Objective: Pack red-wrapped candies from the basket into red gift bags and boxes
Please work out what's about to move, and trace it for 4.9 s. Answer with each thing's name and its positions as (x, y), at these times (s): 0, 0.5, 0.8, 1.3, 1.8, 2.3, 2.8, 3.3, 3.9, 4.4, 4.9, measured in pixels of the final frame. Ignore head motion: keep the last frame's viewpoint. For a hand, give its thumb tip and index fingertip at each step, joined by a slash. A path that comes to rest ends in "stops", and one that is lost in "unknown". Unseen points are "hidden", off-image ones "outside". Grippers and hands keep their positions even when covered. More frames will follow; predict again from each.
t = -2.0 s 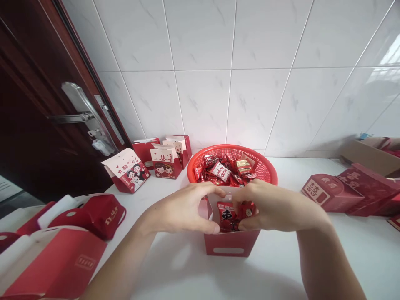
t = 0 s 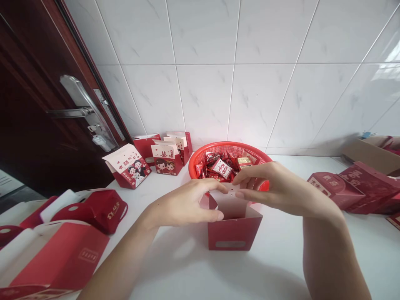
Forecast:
red gift bag with window: (233, 223) (228, 220) (221, 201) (224, 200) (221, 205) (230, 197) (231, 199) (258, 180) (317, 171) (323, 178) (329, 185)
left hand: (225, 215)/(229, 194) (222, 196)/(229, 189) (211, 164)/(210, 159) (210, 161)/(209, 151) (208, 164)/(209, 162) (207, 157)/(209, 154) (215, 163)/(212, 161) (222, 167)/(222, 159) (236, 186)/(236, 186) (235, 188)/(235, 189) (233, 191)/(235, 191)
right hand: (235, 192)/(234, 195) (245, 202)/(240, 190) (239, 172)/(246, 172) (241, 162)/(236, 156) (238, 172)/(239, 169) (246, 166)/(248, 164) (241, 168)/(236, 165) (280, 152)/(279, 158) (344, 164)/(344, 168) unknown

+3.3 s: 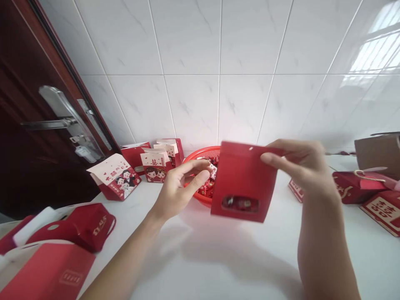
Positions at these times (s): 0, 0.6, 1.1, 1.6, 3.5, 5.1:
red gift bag with window: (244, 182) (299, 170) (306, 176) (311, 182) (319, 185) (319, 185)
open red gift box with white interior: (47, 273) (47, 273) (47, 273) (47, 273) hidden (225, 258)
left hand: (211, 172)/(211, 165) (226, 189)/(227, 190) (225, 192)/(226, 192) (224, 195)/(226, 194) unknown
right hand: (260, 155)/(260, 161) (319, 162)/(321, 166) unknown

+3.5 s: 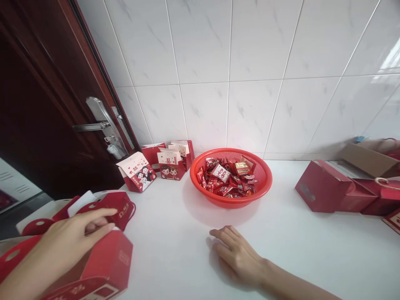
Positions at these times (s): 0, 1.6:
right hand: (221, 253)/(213, 255) (244, 233)/(235, 212)

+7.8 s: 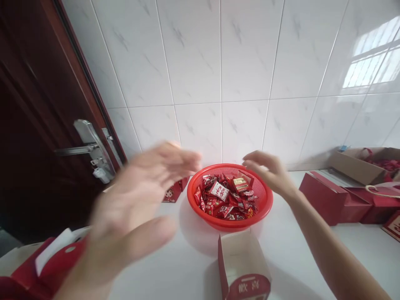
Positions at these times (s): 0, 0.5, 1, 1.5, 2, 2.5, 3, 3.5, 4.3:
bunch of red and white candy packets: hidden hidden (228, 202) (222, 203) (206, 197) (202, 198) stops
left hand: (191, 205)/(195, 165) (221, 214)/(224, 220) (219, 215)/(218, 229) (218, 215)/(219, 229) (200, 188)/(213, 194) (201, 188)/(207, 189) (204, 190)/(209, 191) (204, 191)/(208, 193) (199, 185)/(206, 184)
right hand: (244, 167)/(241, 168) (234, 212)/(226, 198) (234, 215)/(225, 203) (223, 202)/(219, 203) (215, 193)/(202, 188) (227, 185)/(219, 181) (221, 189)/(221, 184) (222, 174)/(221, 177) (210, 182)/(205, 177)

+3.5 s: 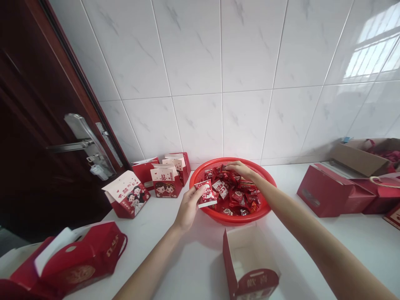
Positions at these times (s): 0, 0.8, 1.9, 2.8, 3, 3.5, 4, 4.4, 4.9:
left hand: (207, 185)/(211, 187) (202, 180)/(208, 178) (206, 182)/(209, 186) (207, 183)/(209, 183) (206, 183)/(209, 184) (203, 181)/(209, 183) (209, 186)/(207, 187) (210, 186)/(209, 185) (212, 187)/(208, 182)
right hand: (224, 167)/(223, 171) (213, 176)/(207, 171) (224, 187)/(224, 183) (214, 182)/(220, 175) (210, 189)/(210, 186) (212, 189)/(207, 194) (211, 192)/(214, 191) (213, 190)/(215, 189) (212, 194)/(215, 192)

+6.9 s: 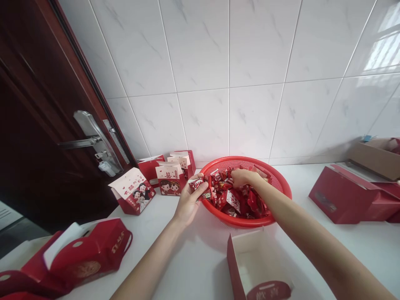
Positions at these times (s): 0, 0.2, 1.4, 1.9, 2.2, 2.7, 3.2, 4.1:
open red gift box with white interior: (258, 267) (258, 267) (258, 267) (258, 267) (258, 267) (258, 267) (258, 267) (239, 278)
bunch of red and white candy packets: (199, 185) (199, 185) (200, 186) (200, 187) (201, 187) (205, 193) (225, 218) (222, 235)
small orange-red wrapped candy: hidden hidden hidden hidden (230, 180) (226, 190) (256, 250) hidden
left hand: (210, 183)/(203, 176) (210, 184)/(203, 176) (212, 185)/(203, 176) (213, 185)/(203, 177) (213, 186)/(204, 177) (220, 191)/(208, 179) (243, 221)/(233, 198) (235, 245)/(237, 233)

